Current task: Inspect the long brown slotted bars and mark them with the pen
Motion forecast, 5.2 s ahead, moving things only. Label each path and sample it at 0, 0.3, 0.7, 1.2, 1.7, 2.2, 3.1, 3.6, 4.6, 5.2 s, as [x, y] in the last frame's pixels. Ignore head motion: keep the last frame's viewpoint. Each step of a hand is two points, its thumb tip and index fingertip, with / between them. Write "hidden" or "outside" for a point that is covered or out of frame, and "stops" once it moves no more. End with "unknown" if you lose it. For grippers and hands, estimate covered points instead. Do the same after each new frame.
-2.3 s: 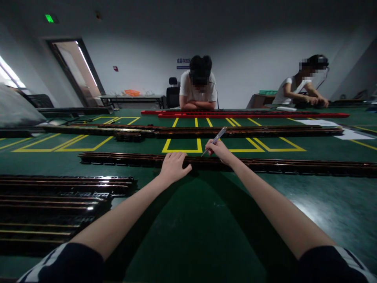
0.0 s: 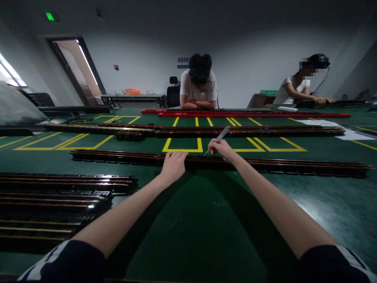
long brown slotted bar: [219, 164] [219, 163] [219, 163] [219, 163] [219, 163] [215, 163] [207, 162] stops
left hand: [182, 160]/[188, 154] [182, 159]/[188, 154] [189, 160]/[188, 154] [194, 161]/[186, 155] [193, 161]/[186, 155] [189, 160]/[185, 155] [183, 159]/[187, 155] stops

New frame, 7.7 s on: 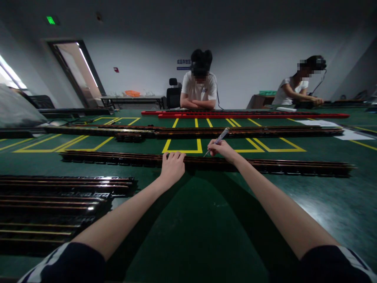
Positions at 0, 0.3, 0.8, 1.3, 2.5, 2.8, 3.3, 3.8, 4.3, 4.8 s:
long brown slotted bar: [206, 164] [207, 164] [206, 164] [206, 164] [208, 164] [206, 164] [205, 164] [201, 164] stops
left hand: [182, 160]/[185, 156] [182, 161]/[186, 156] [182, 160]/[185, 156] [183, 160]/[187, 156] [195, 165]/[186, 158] [194, 164]/[186, 158] [194, 163]/[188, 158] [190, 162]/[187, 157] stops
right hand: [207, 147]/[209, 149] [207, 147]/[209, 149] [207, 147]/[209, 149] [207, 147]/[209, 149] [207, 148]/[210, 150] [206, 148]/[210, 151] [208, 148]/[211, 152] [211, 148]/[214, 151] [213, 148]/[215, 151] [214, 147]/[217, 150]

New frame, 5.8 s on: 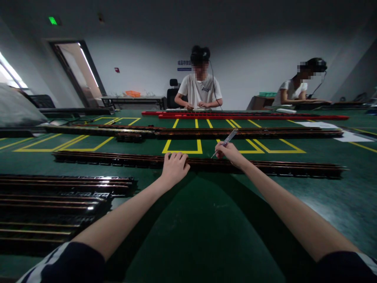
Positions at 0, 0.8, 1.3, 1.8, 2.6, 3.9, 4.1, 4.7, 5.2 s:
left hand: [187, 162]/[188, 158] [184, 162]/[188, 158] [184, 162]/[189, 158] [186, 163]/[190, 158] [186, 162]/[189, 158] [191, 164]/[189, 158] [192, 164]/[189, 158] stops

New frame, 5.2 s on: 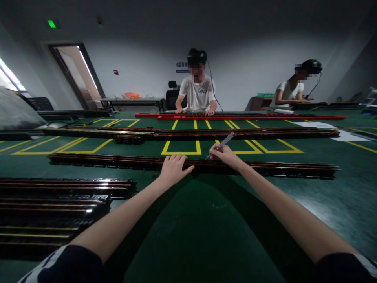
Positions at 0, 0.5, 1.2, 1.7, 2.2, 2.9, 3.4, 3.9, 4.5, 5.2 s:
long brown slotted bar: [193, 165] [193, 165] [193, 165] [193, 165] [193, 165] [187, 165] [183, 165] [179, 165] stops
left hand: [193, 166]/[187, 159] [193, 165]/[187, 160] [193, 165]/[187, 160] [193, 165]/[187, 159] [194, 166]/[185, 159] [188, 165]/[186, 160] [185, 164]/[188, 160] [182, 163]/[190, 158] [187, 165]/[190, 158] [192, 166]/[189, 160]

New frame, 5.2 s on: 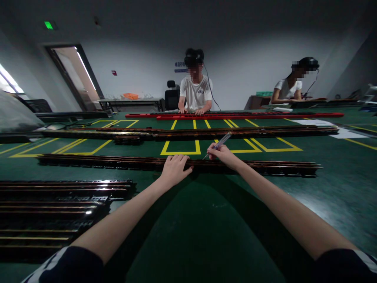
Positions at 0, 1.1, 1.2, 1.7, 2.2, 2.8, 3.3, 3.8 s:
long brown slotted bar: [178, 165] [172, 165] [170, 165] [166, 165] [166, 165] [166, 164] [166, 164] [162, 164]
left hand: [192, 166]/[189, 160] [186, 163]/[188, 159] [185, 163]/[188, 159] [181, 163]/[189, 158] [185, 166]/[190, 159] [194, 167]/[188, 160] [192, 166]/[189, 160] [189, 164]/[190, 159]

